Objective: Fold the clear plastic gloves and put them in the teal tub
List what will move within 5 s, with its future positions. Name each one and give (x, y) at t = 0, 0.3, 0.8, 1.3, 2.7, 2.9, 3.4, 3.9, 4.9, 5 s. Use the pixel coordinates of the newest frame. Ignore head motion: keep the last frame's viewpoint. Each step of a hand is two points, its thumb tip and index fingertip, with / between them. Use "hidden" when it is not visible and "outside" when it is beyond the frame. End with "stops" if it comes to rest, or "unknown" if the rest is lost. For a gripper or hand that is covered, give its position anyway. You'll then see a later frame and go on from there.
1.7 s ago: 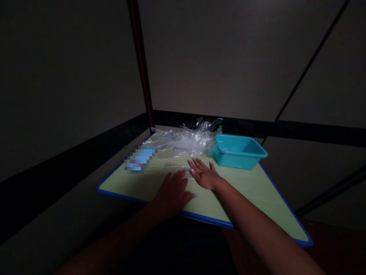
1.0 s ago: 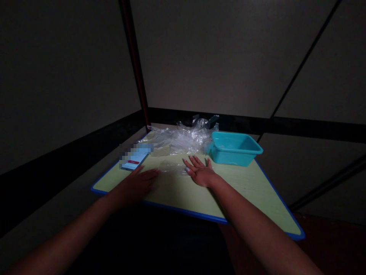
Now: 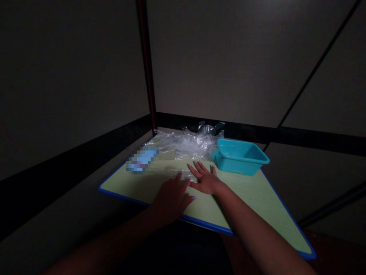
left hand: (192, 198)/(189, 181) (185, 192)/(183, 178) (166, 186)/(169, 175) (191, 190)/(190, 175) (202, 180)/(197, 166) (198, 179)/(193, 169) (184, 178)/(181, 167) (171, 161)/(169, 161) (169, 164)/(169, 165) (170, 163)/(170, 165)

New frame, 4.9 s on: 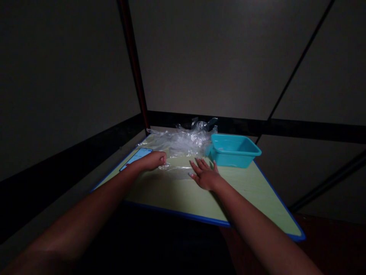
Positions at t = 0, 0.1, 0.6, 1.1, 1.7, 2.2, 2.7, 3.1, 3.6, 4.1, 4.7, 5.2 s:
left hand: (164, 163)/(164, 164) (165, 162)/(165, 164) (162, 167)/(163, 166) (158, 169)/(162, 171) (171, 168)/(172, 160) (172, 179)/(172, 168) (171, 178)/(170, 167) (170, 178)/(166, 167) (176, 145)/(172, 154) (175, 156)/(171, 161) (175, 163)/(168, 166) (170, 164)/(168, 163)
right hand: (190, 173)/(191, 161) (187, 172)/(188, 159) (178, 180)/(174, 170) (179, 180)/(174, 170) (179, 180)/(174, 170) (179, 182)/(175, 169) (177, 179)/(175, 166) (184, 174)/(183, 162) (188, 168)/(188, 156) (186, 173)/(183, 160) (178, 183)/(176, 167) (178, 183)/(176, 167)

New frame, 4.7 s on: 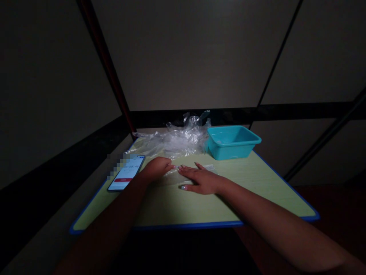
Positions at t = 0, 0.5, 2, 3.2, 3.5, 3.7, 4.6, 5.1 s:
clear plastic glove: (176, 175) (179, 173) (189, 180) (189, 180) (189, 180) (189, 180) (189, 180) (190, 183)
left hand: (174, 166)/(167, 171) (168, 169)/(166, 169) (146, 186)/(160, 178) (177, 175)/(172, 163) (178, 178)/(172, 167) stops
right hand: (183, 189)/(176, 171) (183, 190)/(177, 171) (184, 190)/(177, 169) (174, 186)/(166, 170) (176, 180)/(170, 165) (194, 164)/(190, 159) (204, 167)/(210, 165) (208, 162)/(211, 166)

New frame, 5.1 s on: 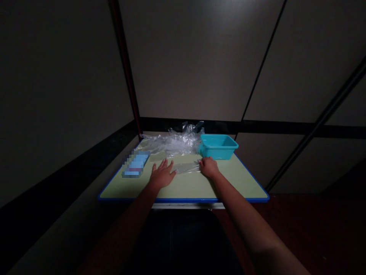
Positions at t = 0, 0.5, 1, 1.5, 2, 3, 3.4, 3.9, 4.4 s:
left hand: (176, 171)/(173, 162) (177, 172)/(173, 162) (177, 171)/(174, 159) (179, 172)/(178, 162) (179, 172)/(177, 160) (174, 168)/(169, 158) (171, 166)/(171, 161) (197, 178)/(190, 165) (196, 178)/(186, 165)
right hand: (199, 161)/(202, 164) (201, 163)/(201, 159) (201, 163)/(201, 161) (208, 158)/(207, 161) (199, 165)/(204, 166) (199, 163)/(201, 165) (198, 164)/(200, 166) (200, 163)/(201, 166) (200, 161)/(201, 163)

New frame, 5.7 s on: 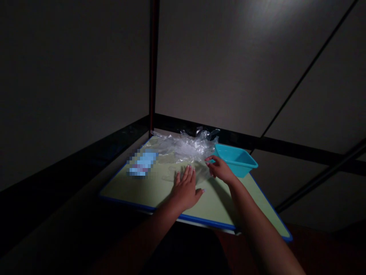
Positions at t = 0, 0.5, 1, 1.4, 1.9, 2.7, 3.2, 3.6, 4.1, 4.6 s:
clear plastic glove: (193, 173) (182, 176) (182, 176) (183, 175) (184, 175) (185, 175) (186, 175) (193, 180) stops
left hand: (203, 190)/(195, 171) (177, 161)/(175, 163) (173, 167)/(172, 167) (174, 166)/(172, 167) (174, 169)/(174, 168) (172, 170)/(172, 170) (171, 171)/(171, 172) (188, 173)/(189, 164) (182, 184)/(181, 173) (181, 180)/(176, 168)
right hand: (206, 163)/(205, 162) (201, 174)/(202, 169) (186, 190)/(182, 176) (186, 190)/(182, 176) unknown

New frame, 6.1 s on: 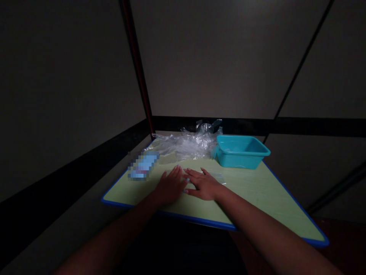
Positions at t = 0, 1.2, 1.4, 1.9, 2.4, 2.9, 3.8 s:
left hand: (185, 182)/(184, 171) (180, 179)/(174, 167) (183, 180)/(180, 169) (186, 181)/(182, 168) (187, 182)/(184, 171) stops
right hand: (186, 193)/(182, 175) (185, 193)/(182, 175) (185, 193)/(183, 175) (185, 193)/(183, 172) (211, 175)/(214, 169) (212, 174)/(216, 174) (212, 175)/(216, 171)

